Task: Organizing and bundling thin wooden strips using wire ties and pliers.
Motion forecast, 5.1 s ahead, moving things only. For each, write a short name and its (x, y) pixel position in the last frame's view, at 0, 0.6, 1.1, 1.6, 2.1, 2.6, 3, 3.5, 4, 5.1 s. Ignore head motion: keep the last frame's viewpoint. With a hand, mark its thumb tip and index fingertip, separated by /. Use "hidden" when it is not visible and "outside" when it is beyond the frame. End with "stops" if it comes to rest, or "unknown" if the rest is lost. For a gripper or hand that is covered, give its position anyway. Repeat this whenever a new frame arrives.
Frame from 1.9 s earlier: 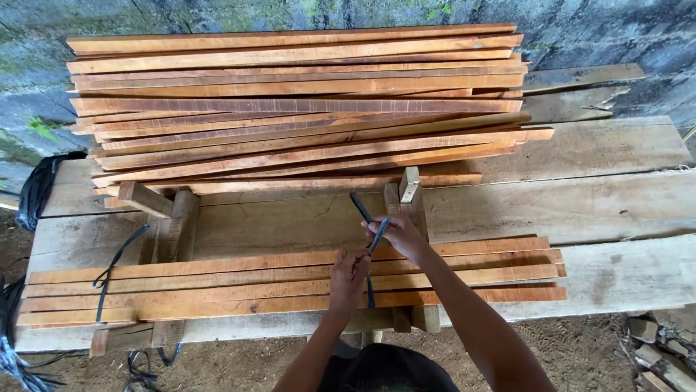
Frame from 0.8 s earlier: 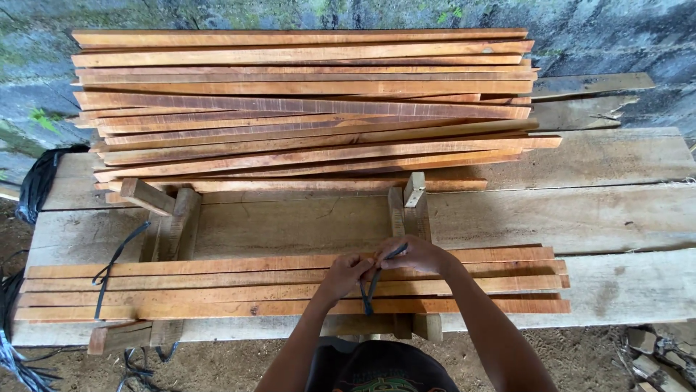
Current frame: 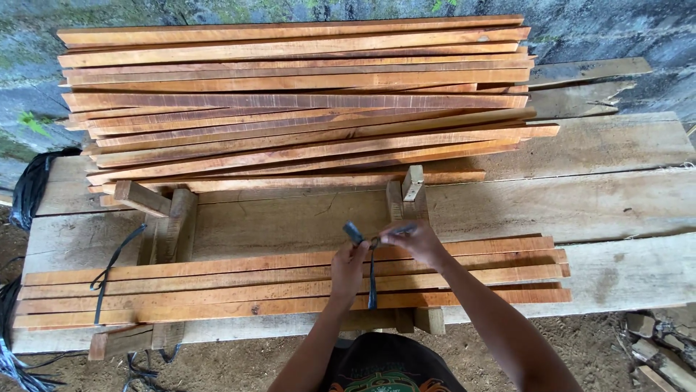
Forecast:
left hand: (362, 240)/(369, 249) (359, 224)/(371, 237) (352, 250)/(359, 260) (363, 254)/(367, 268) (353, 252)/(362, 272) (358, 252)/(366, 272) (350, 253)/(364, 258) (350, 250)/(357, 270) (350, 225)/(351, 237) (362, 238)/(367, 247)
right hand: (384, 243)/(382, 240) (363, 206)/(362, 218) (354, 209)/(358, 216) (358, 215)/(359, 224) (352, 215)/(355, 227) (357, 217)/(357, 228) (359, 215)/(360, 225) (358, 213)/(358, 225) (388, 226)/(386, 239) (375, 265)/(363, 254)

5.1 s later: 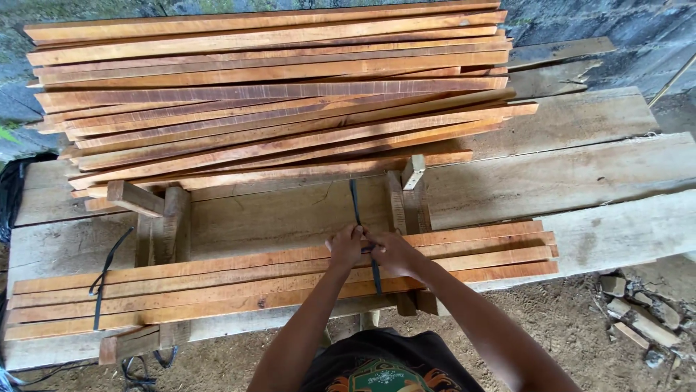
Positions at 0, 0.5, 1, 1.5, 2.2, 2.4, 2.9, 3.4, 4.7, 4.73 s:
left hand: (358, 222)/(364, 232) (373, 241)/(369, 231) (372, 238)/(368, 235) (370, 239)/(368, 236) (364, 238)/(364, 238) (370, 238)/(369, 233) (370, 236)/(362, 237) (365, 254)/(366, 259) (188, 305)/(201, 279) (187, 305)/(201, 278)
right hand: (375, 247)/(362, 238) (384, 222)/(373, 207) (371, 222)/(372, 217) (374, 240)/(370, 234) (373, 237)/(376, 236) (372, 236)/(380, 232) (369, 228)/(376, 230) (354, 213)/(360, 218) (361, 288)/(340, 263) (362, 289)/(340, 262)

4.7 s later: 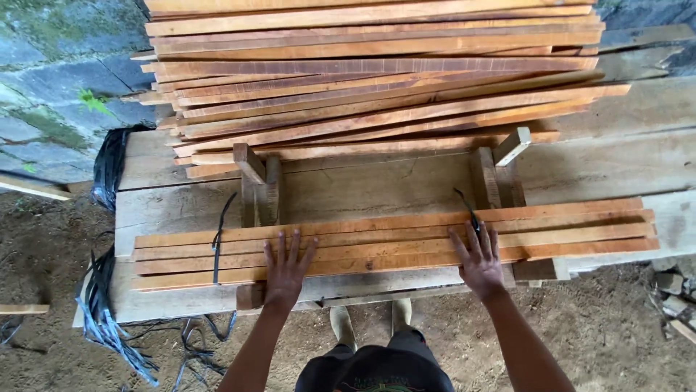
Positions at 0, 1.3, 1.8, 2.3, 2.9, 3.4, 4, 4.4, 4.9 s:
bundle of wooden strips: (391, 243) (387, 174) (387, 169) (386, 177) (383, 177) (385, 176) (387, 180) (392, 218) (389, 205)
black plastic tie strap: (474, 220) (448, 181) (449, 174) (451, 186) (447, 181) (453, 177) (452, 191) (462, 203) (475, 219)
left hand: (296, 265)/(317, 238) (306, 193)/(300, 171) (312, 191)/(296, 171) (301, 198)/(299, 174) (300, 198)/(295, 175) (301, 200)/(296, 175) (305, 202)/(301, 178) (305, 243)/(302, 219) (320, 219)/(307, 187)
right hand: (463, 258)/(450, 228) (447, 177)/(462, 155) (446, 168)/(460, 148) (455, 179)/(454, 155) (454, 173)/(449, 154) (461, 176)/(457, 152) (453, 183)/(452, 159) (466, 222)/(458, 196) (450, 204)/(451, 167)

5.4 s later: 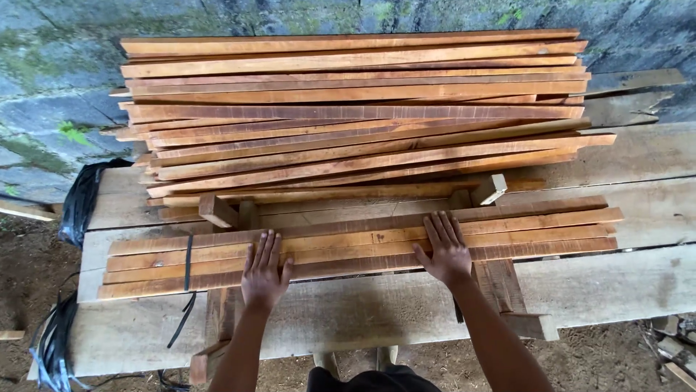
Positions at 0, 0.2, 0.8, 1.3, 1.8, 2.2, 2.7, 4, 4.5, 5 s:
bundle of wooden strips: (364, 246) (364, 244) (365, 246) (369, 270) (372, 254) (368, 247) (369, 249) (372, 265) (365, 243) (367, 242)
black plastic tie strap: (458, 311) (460, 312) (447, 222) (462, 252) (479, 284) (477, 284) (460, 281) (451, 238) (447, 216) (450, 222)
left hand: (290, 259)/(280, 235) (286, 258)/(282, 232) (271, 270)/(299, 242) (268, 290)/(285, 264) (289, 273)/(283, 249) (283, 266)/(273, 246) (289, 268)/(280, 244) (292, 273)/(284, 250) (293, 252)/(287, 229) (345, 287)/(337, 288)
right hand: (412, 244)/(425, 218) (416, 243)/(424, 219) (429, 252)/(409, 228) (458, 272)/(434, 247) (441, 258)/(444, 236) (439, 251)/(438, 225) (433, 252)/(431, 227) (413, 259)/(422, 236) (414, 236)/(416, 215) (397, 209)/(405, 207)

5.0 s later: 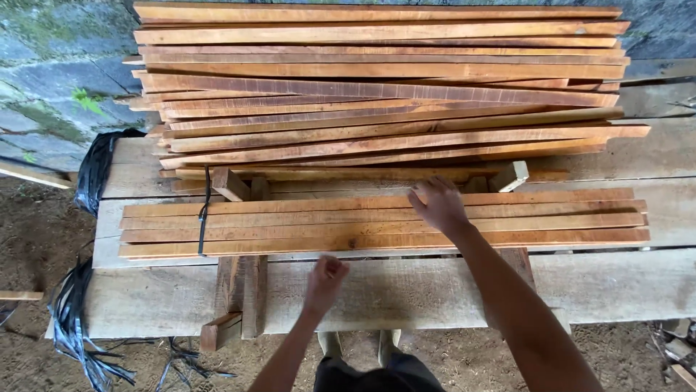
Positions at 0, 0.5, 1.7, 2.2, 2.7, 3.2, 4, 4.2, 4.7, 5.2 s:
bundle of wooden strips: (375, 223) (382, 237) (584, 289) (692, 302) (684, 267) (685, 237) (682, 242) (681, 244) (669, 256) (669, 256)
black plastic tie strap: (462, 208) (465, 216) outside outside outside outside outside stops
left hand: (351, 267)/(342, 267) (330, 243)/(331, 249) (556, 287)/(511, 249) outside/(647, 273) outside/(672, 246) outside/(687, 207) outside outside (687, 235)/outside outside
right hand: (408, 191)/(416, 190) (371, 219)/(404, 221) outside/(693, 318) outside outside outside outside outside outside outside

